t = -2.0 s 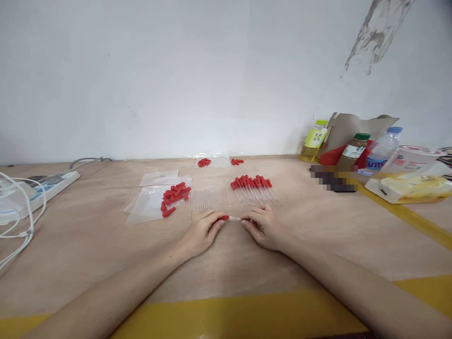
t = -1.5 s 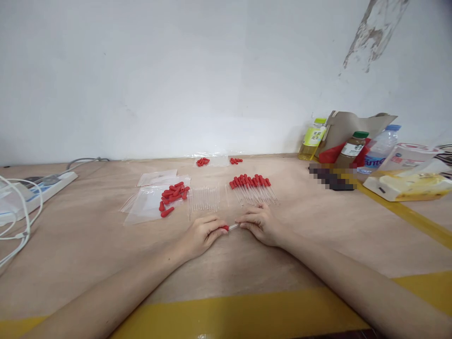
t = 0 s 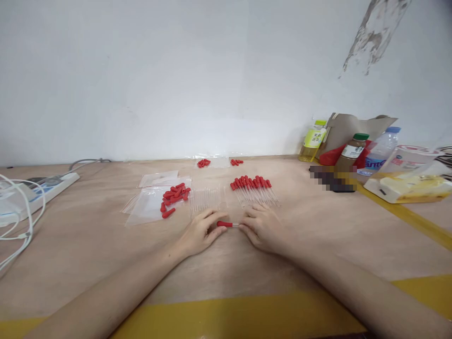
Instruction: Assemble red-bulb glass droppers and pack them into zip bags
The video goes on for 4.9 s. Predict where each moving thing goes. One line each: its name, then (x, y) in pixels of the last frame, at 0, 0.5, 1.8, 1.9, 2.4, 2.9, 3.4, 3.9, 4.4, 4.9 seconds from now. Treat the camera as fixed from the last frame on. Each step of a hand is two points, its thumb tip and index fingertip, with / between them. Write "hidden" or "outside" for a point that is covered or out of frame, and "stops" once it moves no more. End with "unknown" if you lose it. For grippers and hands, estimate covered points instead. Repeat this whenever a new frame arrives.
red rubber bulb: (224, 224) (257, 180) hidden hidden hidden hidden hidden hidden hidden hidden
glass dropper tube: (239, 226) (266, 191) hidden hidden hidden hidden hidden hidden hidden hidden
red rubber bulb: (168, 213) (168, 213) hidden hidden (205, 209) (220, 217) (223, 223) (224, 227) stops
glass dropper tube: hidden hidden (235, 194) (239, 195) (241, 210) (235, 216) (234, 220) (234, 223) (236, 226) (235, 229)
left hand: (224, 227)/(228, 218) (219, 225)/(222, 216) (179, 203)/(172, 207) (174, 206)/(166, 210) (205, 209)/(203, 211) (224, 221)/(225, 219) (226, 224)/(228, 226) (226, 227)/(229, 229) (228, 230)/(230, 229) (227, 231)/(229, 231)
right hand: (242, 224)/(244, 228) (258, 185)/(258, 183) (238, 198)/(234, 192) (248, 201)/(242, 195) (247, 212)/(242, 213) (243, 218)/(239, 219) (242, 219)/(235, 220) (244, 222)/(241, 226) (241, 227)/(242, 232) (237, 229)/(240, 238)

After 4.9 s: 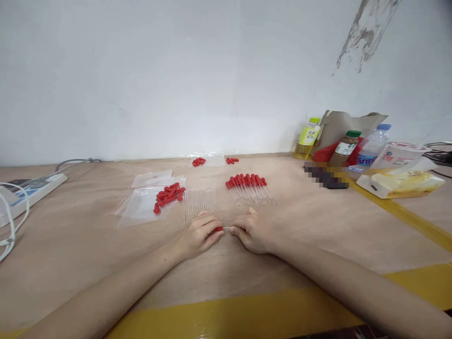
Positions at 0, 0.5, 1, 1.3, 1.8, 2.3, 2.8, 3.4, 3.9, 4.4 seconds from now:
red rubber bulb: (219, 229) (217, 222) (243, 186) (231, 179) (230, 182) hidden hidden hidden hidden hidden
glass dropper tube: (230, 229) (227, 222) (249, 205) (237, 197) (231, 200) hidden hidden hidden hidden hidden
glass dropper tube: hidden hidden hidden hidden hidden hidden hidden (178, 208) (198, 199) (217, 216)
clear zip bag: (148, 204) (148, 204) (148, 204) (148, 204) (148, 204) (148, 204) (148, 204) (139, 202) (159, 200) (161, 199)
pile of red rubber bulbs: (169, 195) (169, 195) (169, 195) (169, 195) (169, 195) (169, 195) (169, 195) (175, 195) (189, 192) (188, 196)
left hand: (223, 231)/(224, 231) (219, 226)/(222, 223) (211, 223)/(220, 221) (213, 227)/(222, 226) (215, 227)/(222, 229) (208, 216)/(202, 220) (174, 188)/(173, 181) (184, 188)/(186, 189) (198, 186)/(197, 186) (206, 178)/(208, 178)
right hand: (232, 229)/(236, 238) (229, 225)/(232, 234) (244, 196)/(244, 197) (234, 187)/(234, 187) (229, 190)/(232, 190) (219, 192)/(220, 187) (216, 194)/(217, 188) (183, 209)/(183, 214) (202, 201)/(201, 205) (224, 217)/(222, 223)

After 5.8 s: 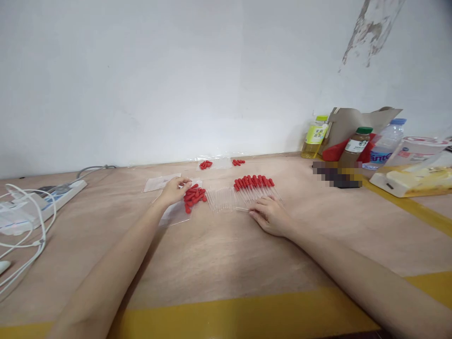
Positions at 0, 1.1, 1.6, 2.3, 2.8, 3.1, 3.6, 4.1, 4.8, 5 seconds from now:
red rubber bulb: hidden (217, 214) (221, 217) (221, 217) (224, 226) (222, 227) (222, 231) (227, 213) (254, 183) (254, 183)
glass dropper tube: (246, 210) (241, 215) (237, 220) (235, 218) (235, 223) (236, 223) (237, 229) (242, 216) (260, 196) (260, 195)
left hand: (194, 185)/(193, 185) (224, 219)/(217, 216) (224, 219)/(221, 215) (225, 221)/(228, 215) (227, 228)/(231, 229) (229, 230)/(231, 231) (228, 232)/(231, 232) (219, 218)/(222, 206) (222, 224)/(225, 221) (222, 223)/(225, 223)
right hand: (252, 213)/(250, 215) (247, 218)/(246, 218) (244, 223)/(239, 222) (244, 221)/(238, 219) (245, 221)/(238, 223) (244, 224)/(244, 227) (240, 228)/(243, 238) (247, 216)/(245, 220) (255, 188)/(258, 195) (255, 188)/(259, 196)

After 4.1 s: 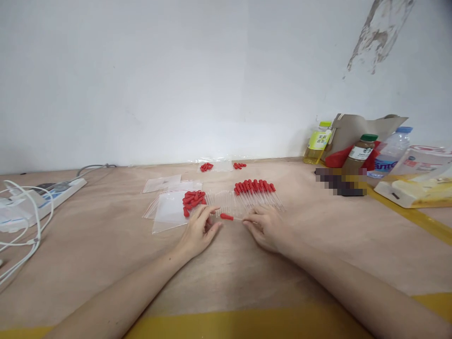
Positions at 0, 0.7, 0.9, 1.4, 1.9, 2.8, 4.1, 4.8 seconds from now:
red rubber bulb: (227, 217) (255, 187) (255, 186) hidden hidden hidden hidden hidden
glass dropper tube: (242, 220) (261, 201) (261, 200) hidden hidden hidden hidden hidden
red rubber bulb: hidden hidden hidden hidden hidden (205, 219) (221, 235) (219, 239)
glass dropper tube: hidden hidden hidden hidden (232, 202) (247, 212) (234, 232) (235, 236)
left hand: (218, 222)/(222, 210) (221, 228)/(224, 225) (221, 228)/(224, 227) (222, 227)/(223, 229) (222, 228)/(224, 228) (204, 221)/(211, 215) (225, 236)/(230, 237) (226, 240)/(227, 240)
right hand: (248, 221)/(245, 225) (257, 192)/(259, 199) (256, 192)/(260, 200) (237, 201)/(242, 205) (234, 199)/(237, 200) (253, 213)/(250, 213) (241, 229)/(238, 230) (240, 230)/(242, 238)

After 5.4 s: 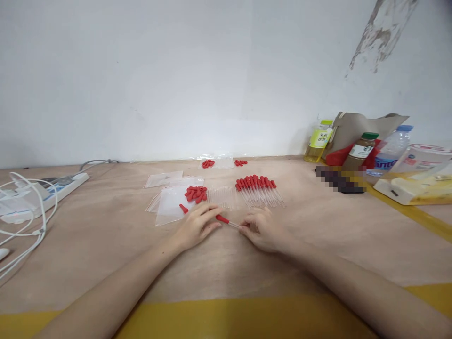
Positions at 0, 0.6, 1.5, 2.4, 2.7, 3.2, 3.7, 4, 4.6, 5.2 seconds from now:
red rubber bulb: (222, 219) (233, 187) stops
glass dropper tube: (237, 227) (237, 201) (233, 200) (233, 200) (233, 200) (233, 200) (233, 200) (233, 200) (233, 200) hidden
red rubber bulb: (184, 208) (182, 207) (182, 207) (223, 222) (223, 220) (226, 228) (226, 233) (227, 228) (240, 175) (237, 186)
glass dropper tube: hidden hidden (231, 199) (239, 218) (237, 220) (237, 224) (238, 230) (237, 228) (245, 195) (239, 200)
left hand: (219, 221)/(223, 213) (192, 209)/(180, 209) (184, 208)/(184, 201) (228, 225)/(227, 225) (226, 223)/(229, 221) (228, 231)/(231, 231) (230, 235)/(231, 234) (227, 229)/(231, 227) (199, 203)/(197, 207) (193, 202)/(191, 201)
right hand: (241, 226)/(242, 232) (236, 191)/(238, 196) (234, 194)/(239, 198) (250, 220)/(243, 221) (247, 222)/(239, 221) (245, 222)/(238, 222) (245, 227)/(245, 234) (241, 226)/(242, 237) (242, 192)/(249, 198) (232, 193)/(240, 199)

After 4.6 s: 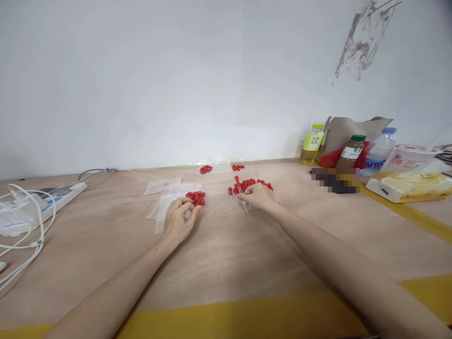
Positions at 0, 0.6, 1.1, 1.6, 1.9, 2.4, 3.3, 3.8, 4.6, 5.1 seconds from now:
red rubber bulb: (237, 180) (234, 190) hidden hidden hidden hidden hidden hidden hidden hidden
red rubber bulb: hidden hidden (192, 205) (195, 209) (216, 225) (218, 219) (225, 233) (224, 231) (227, 235) (241, 192)
glass dropper tube: hidden hidden (227, 203) (228, 202) (242, 190) (237, 217) (238, 228) (237, 229) (237, 234) (253, 209)
left hand: (198, 208)/(196, 212) (192, 208)/(191, 207) (199, 207)/(195, 205) (202, 210)/(200, 209) (213, 228)/(215, 225) (220, 221)/(221, 222) (226, 234)/(230, 236) (227, 233)/(229, 234) (227, 238)/(231, 235) (200, 209)/(197, 202)
right hand: (240, 195)/(247, 202) (231, 197)/(238, 203) (230, 200)/(234, 202) (230, 197)/(234, 203) (243, 189)/(241, 192) (247, 218)/(246, 219) (246, 224)/(242, 226) (246, 226)/(245, 231) (238, 228)/(241, 244) (247, 203)/(253, 212)

